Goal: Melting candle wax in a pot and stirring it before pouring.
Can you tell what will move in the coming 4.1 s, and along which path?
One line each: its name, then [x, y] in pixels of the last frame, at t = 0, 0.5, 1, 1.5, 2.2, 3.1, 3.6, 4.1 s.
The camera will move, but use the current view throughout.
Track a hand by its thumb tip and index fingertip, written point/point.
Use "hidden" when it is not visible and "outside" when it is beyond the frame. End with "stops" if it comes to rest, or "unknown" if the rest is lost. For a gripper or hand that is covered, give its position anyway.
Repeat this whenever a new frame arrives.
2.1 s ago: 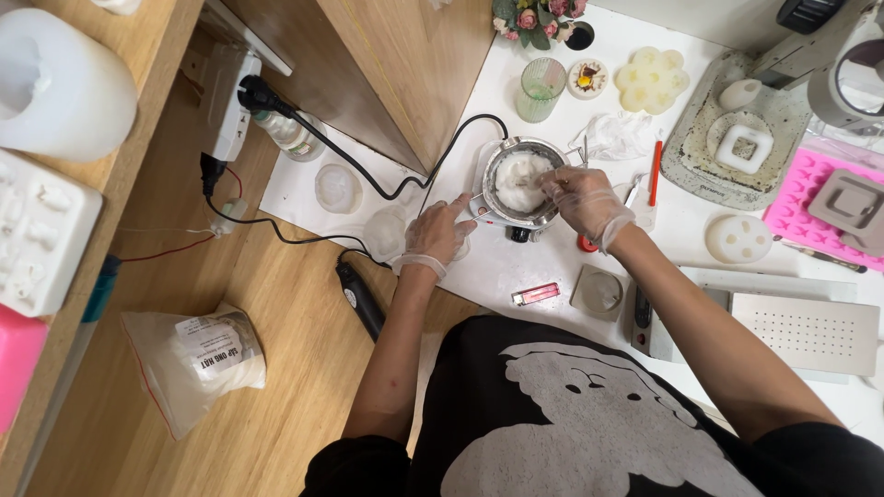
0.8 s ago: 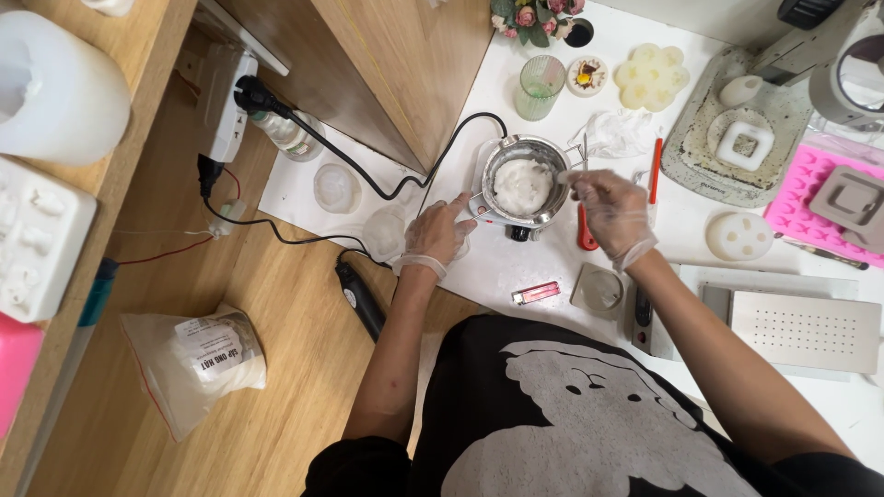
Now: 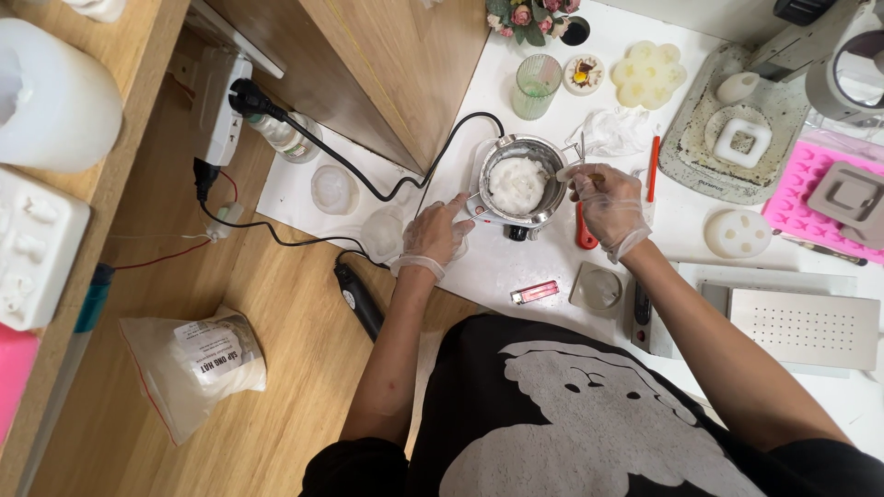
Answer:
right hand: [578, 175]/[573, 174] [562, 173]/[556, 177] [561, 190]/[549, 185] [567, 168]/[556, 169] [576, 151]/[564, 161] [581, 158]/[570, 165] [566, 177]/[556, 176] [555, 168]/[548, 164]

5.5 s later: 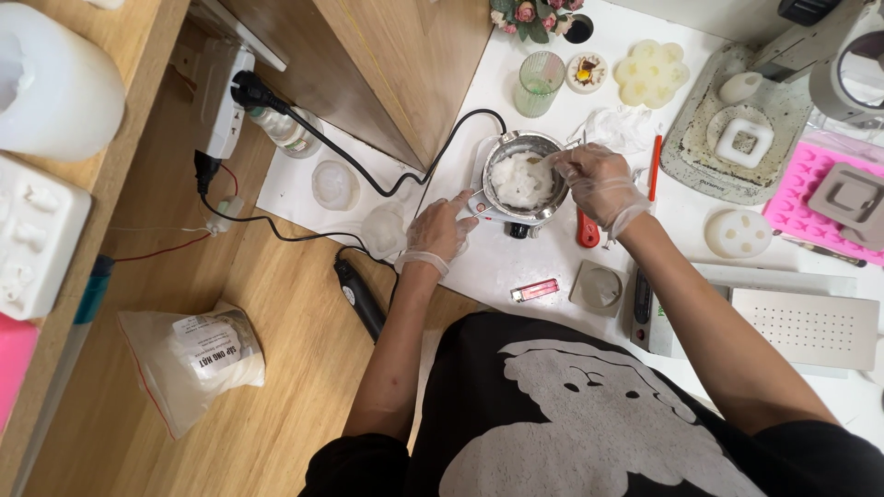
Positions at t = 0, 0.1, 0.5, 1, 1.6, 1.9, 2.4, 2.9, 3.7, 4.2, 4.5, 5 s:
small gold metal spoon: [559, 162] [552, 166] [568, 154] [583, 164] [556, 173] [553, 168] [568, 170] [559, 174] [586, 179] [574, 168] [555, 165] [557, 178]
right hand: [559, 166]/[551, 163] [554, 169]/[547, 167] [575, 142]/[563, 151] [597, 150]/[586, 155] [564, 167]/[555, 170] [566, 165]/[560, 166] [573, 163]/[566, 167] [559, 170]/[555, 171] [602, 168]/[591, 173] [592, 155]/[582, 160] [555, 167]/[546, 163] [557, 172]/[556, 174]

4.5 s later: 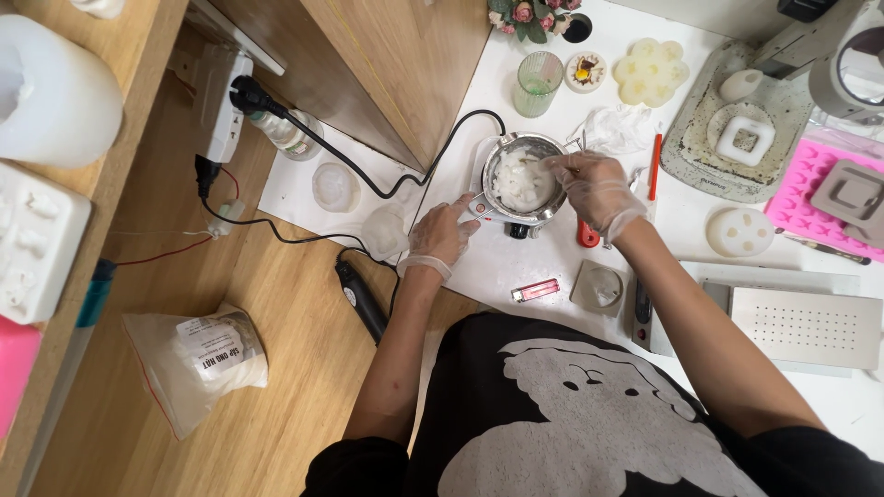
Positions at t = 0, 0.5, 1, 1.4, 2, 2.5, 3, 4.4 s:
small gold metal spoon: [555, 166] [557, 179] [552, 145] [544, 175] [552, 142] [542, 178] [554, 153] [551, 165]
right hand: [555, 168]/[546, 164] [557, 173]/[557, 175] [556, 152]/[548, 149] [537, 180]/[531, 175] [547, 139]/[545, 139] [539, 182]/[532, 176] [551, 153]/[548, 153] [544, 160]/[541, 162]

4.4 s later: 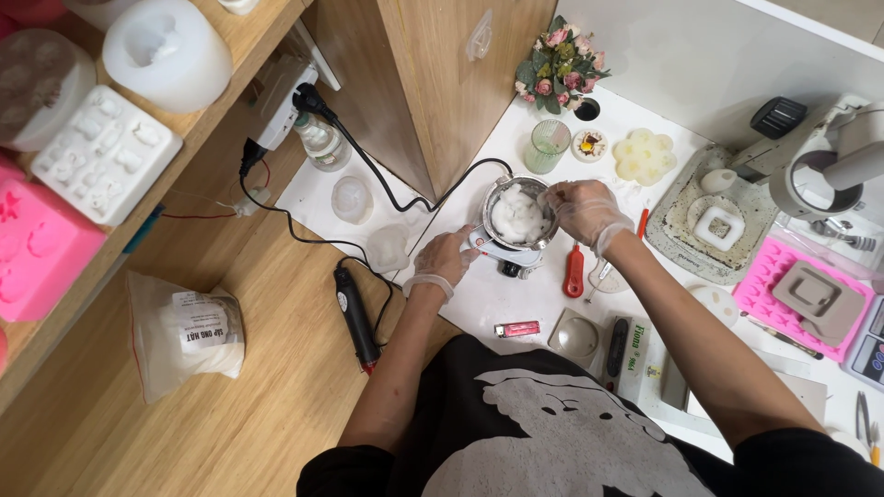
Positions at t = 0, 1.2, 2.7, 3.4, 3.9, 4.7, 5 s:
right hand: [548, 196]/[544, 198] [530, 193]/[527, 193] [542, 215]/[540, 213] [540, 214]/[537, 211] [553, 184]/[554, 182] [576, 194]/[567, 194] [555, 213]/[549, 211]

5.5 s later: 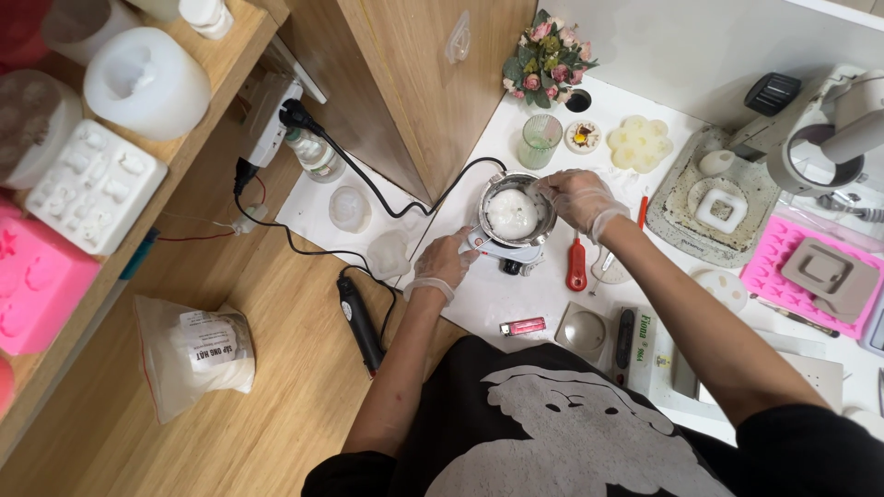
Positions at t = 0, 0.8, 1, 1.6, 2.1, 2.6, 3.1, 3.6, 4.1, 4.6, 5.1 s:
small gold metal spoon: [547, 192] [561, 193] [558, 197] [547, 189] [530, 193] [532, 188] [535, 184] [538, 186] [550, 185] [543, 203] [530, 204]
right hand: [543, 189]/[539, 186] [571, 188]/[563, 188] [566, 193]/[557, 193] [547, 188]/[541, 183] [529, 186]/[523, 186] [531, 183]/[524, 184] [533, 185]/[527, 183] [530, 188]/[525, 184] [548, 184]/[546, 182] [540, 201]/[538, 201] [531, 203]/[527, 202]

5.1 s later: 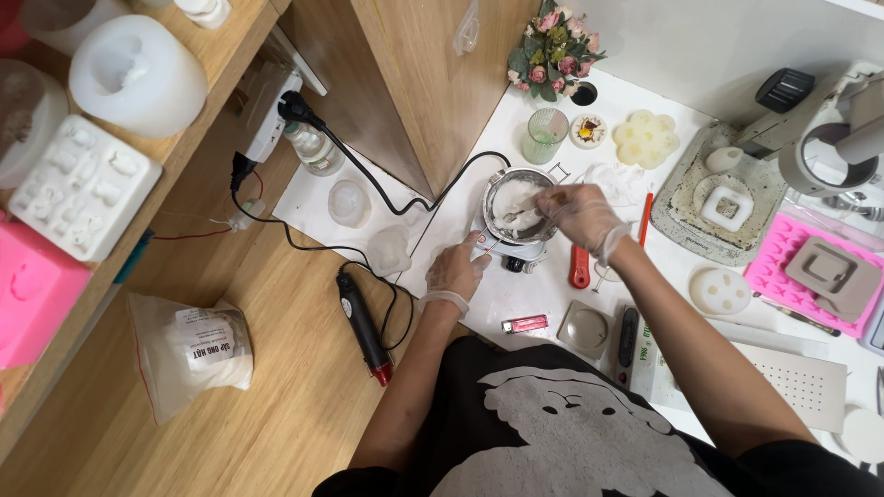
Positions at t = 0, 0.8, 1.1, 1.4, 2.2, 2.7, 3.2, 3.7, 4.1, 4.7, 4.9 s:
small gold metal spoon: [539, 207] [545, 221] [551, 217] [561, 204] [591, 196] [582, 219] [584, 221] [591, 228] [590, 232] [595, 220] [587, 224]
right hand: [539, 206]/[535, 205] [539, 216]/[533, 214] [544, 220]/[537, 219] [555, 209]/[549, 208] [590, 197]/[586, 200] [602, 209]/[594, 213] [610, 211]/[600, 216] [619, 221]/[609, 224] [615, 224]/[606, 227] [616, 208]/[606, 213] [609, 214]/[601, 218]

